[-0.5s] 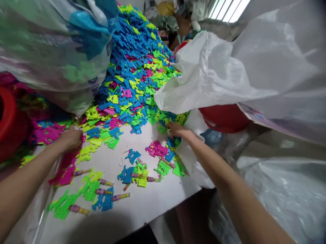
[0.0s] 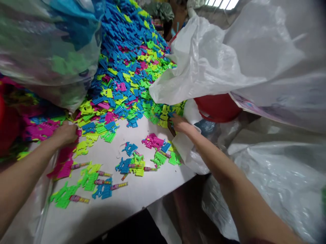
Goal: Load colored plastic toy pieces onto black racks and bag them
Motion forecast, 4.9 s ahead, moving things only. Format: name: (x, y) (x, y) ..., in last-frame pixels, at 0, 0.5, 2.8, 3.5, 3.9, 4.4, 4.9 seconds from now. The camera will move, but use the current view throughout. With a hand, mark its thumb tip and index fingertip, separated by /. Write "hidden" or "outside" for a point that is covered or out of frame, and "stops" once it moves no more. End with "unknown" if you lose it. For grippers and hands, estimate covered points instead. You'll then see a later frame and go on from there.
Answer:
left hand: (76, 134)/(74, 131) (80, 127)/(75, 124) (186, 147)/(184, 143) (183, 150)/(181, 147) (129, 116)/(132, 112) (115, 112)/(120, 107) (104, 162)/(100, 154)

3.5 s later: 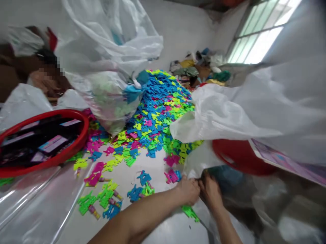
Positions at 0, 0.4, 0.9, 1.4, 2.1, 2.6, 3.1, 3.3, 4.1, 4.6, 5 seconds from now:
blue plastic toy piece: hidden hidden hidden (123, 174) (116, 195) (119, 201) (123, 206) (123, 207) (116, 222) (115, 227) (122, 226)
pink and yellow patterned stick: hidden hidden hidden (149, 172) (128, 200) (128, 206) (131, 213) (131, 215) (123, 228) (125, 228) (132, 228)
left hand: (199, 197)/(198, 192) (149, 146)/(152, 143) (140, 141)/(144, 137) (122, 179)/(121, 172) (116, 192)/(119, 179) (118, 197)/(117, 194) (123, 207)/(123, 199) (123, 211)/(123, 202) (119, 222)/(117, 215) (119, 220)/(116, 212) (124, 219)/(122, 212)
right hand: (201, 177)/(202, 172) (194, 177)/(201, 169) (156, 170)/(153, 169) (147, 169)/(148, 168) (123, 198)/(126, 195) (125, 201)/(126, 204) (129, 206)/(130, 210) (129, 208)/(131, 214) (124, 224)/(125, 228) (124, 220)/(126, 224) (129, 221)/(131, 226)

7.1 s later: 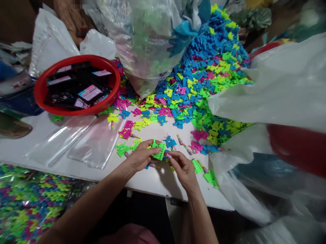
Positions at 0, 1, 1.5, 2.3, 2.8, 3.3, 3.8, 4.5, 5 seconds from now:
green plastic toy piece: (158, 150) (161, 160) (156, 160) (162, 165) (159, 169) (160, 174) (159, 171) (157, 174) (153, 171)
pink and yellow patterned stick: (169, 156) (170, 164) (165, 168) (171, 170) (168, 176) (168, 181) (167, 175) (166, 180) (165, 177)
left hand: (165, 149)/(161, 144) (168, 159)/(163, 154) (162, 163)/(158, 157) (168, 165)/(164, 159) (168, 171)/(161, 164) (166, 176)/(160, 169) (166, 178)/(162, 165) (163, 182)/(162, 168) (160, 178)/(157, 167)
right hand: (170, 158)/(167, 153) (172, 165)/(169, 163) (167, 168)/(164, 167) (172, 169)/(169, 167) (171, 177)/(167, 176) (171, 181)/(168, 181) (170, 175)/(167, 174) (169, 180)/(166, 179) (165, 178)/(162, 176)

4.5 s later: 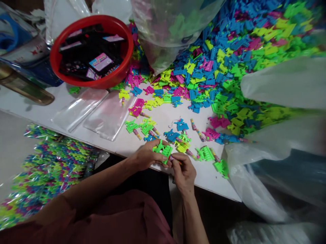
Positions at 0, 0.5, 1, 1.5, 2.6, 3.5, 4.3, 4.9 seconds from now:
green plastic toy piece: (163, 151) (159, 148) (163, 161) (167, 165) (160, 161) (211, 151) (217, 147) (222, 143)
pink and yellow patterned stick: (172, 159) (171, 156) (176, 158) (182, 160) (172, 163) (223, 159) (224, 157) (224, 156)
blue plastic toy piece: hidden hidden hidden hidden (176, 100) (176, 100) (172, 116) (168, 134)
pink and yellow patterned stick: (194, 125) (194, 125) (194, 125) (194, 125) (194, 125) (194, 125) (203, 126) (180, 137)
left hand: (168, 159)/(169, 147) (166, 156)/(164, 146) (172, 164)/(169, 154) (175, 167)/(173, 158) (169, 162)/(165, 154) (162, 142)/(161, 135) (176, 98)/(181, 95) (174, 126)/(170, 122)
right hand: (174, 159)/(172, 158) (171, 157)/(168, 155) (179, 161)/(175, 156) (184, 164)/(180, 161) (174, 164)/(169, 161) (221, 151)/(219, 148) (201, 124)/(203, 127) (176, 133)/(173, 131)

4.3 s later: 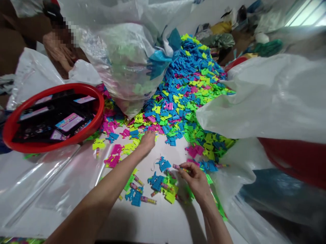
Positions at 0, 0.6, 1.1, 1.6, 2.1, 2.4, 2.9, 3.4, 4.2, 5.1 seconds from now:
blue plastic toy piece: (149, 166) (147, 191) (148, 190) (151, 194) (151, 199) (145, 201) (152, 198) (145, 206) (150, 212) (148, 211)
pink and yellow patterned stick: (180, 168) (160, 191) (161, 193) (162, 203) (163, 210) (157, 212) (165, 211) (157, 218) (164, 213) (158, 216)
left hand: (151, 140)/(155, 136) (149, 184)/(147, 173) (150, 194)/(146, 184) (155, 200)/(149, 191) (156, 208)/(149, 198) (150, 207)/(145, 201) (154, 204)/(150, 196) (150, 212)/(144, 204) (153, 220)/(148, 206) (150, 225)/(147, 213)
right hand: (176, 168)/(180, 168) (154, 190)/(151, 186) (158, 196)/(156, 190) (159, 205)/(157, 204) (160, 215)/(158, 213) (156, 219)/(151, 217) (162, 215)/(159, 212) (156, 223)/(152, 220) (160, 217)/(158, 216) (159, 226)/(155, 222)

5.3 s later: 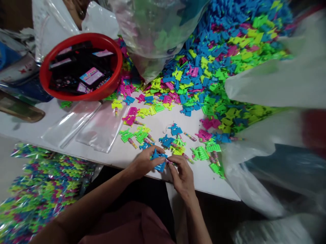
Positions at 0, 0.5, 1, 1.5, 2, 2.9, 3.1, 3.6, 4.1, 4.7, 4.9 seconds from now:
blue plastic toy piece: (159, 161) (158, 163) (158, 160) (149, 122) stops
pink and yellow patterned stick: (170, 162) (170, 167) (169, 165) (159, 128) (157, 122) stops
green plastic toy piece: hidden hidden hidden hidden hidden hidden hidden (159, 111) (159, 109) (159, 137) (159, 139)
pink and yellow patterned stick: hidden hidden hidden hidden hidden (260, 159) (247, 151) (198, 145) (188, 138) (173, 146) (173, 148)
left hand: (164, 159)/(163, 154) (164, 157)/(160, 155) (166, 155)/(162, 155) (166, 116)/(160, 110) (166, 131)/(162, 123) (191, 110)/(189, 106) (178, 109)/(177, 109) (157, 116)/(158, 112) (157, 115)/(158, 111) (165, 135)/(158, 131) (167, 139)/(160, 133)
right hand: (170, 163)/(167, 160) (158, 173)/(165, 164) (160, 169)/(164, 163) (261, 161)/(255, 156) (242, 153)/(239, 145) (262, 157)/(257, 157) (241, 148)/(239, 148) (193, 142)/(193, 143) (183, 137)/(184, 137) (168, 144)/(167, 141) (169, 145)/(166, 143)

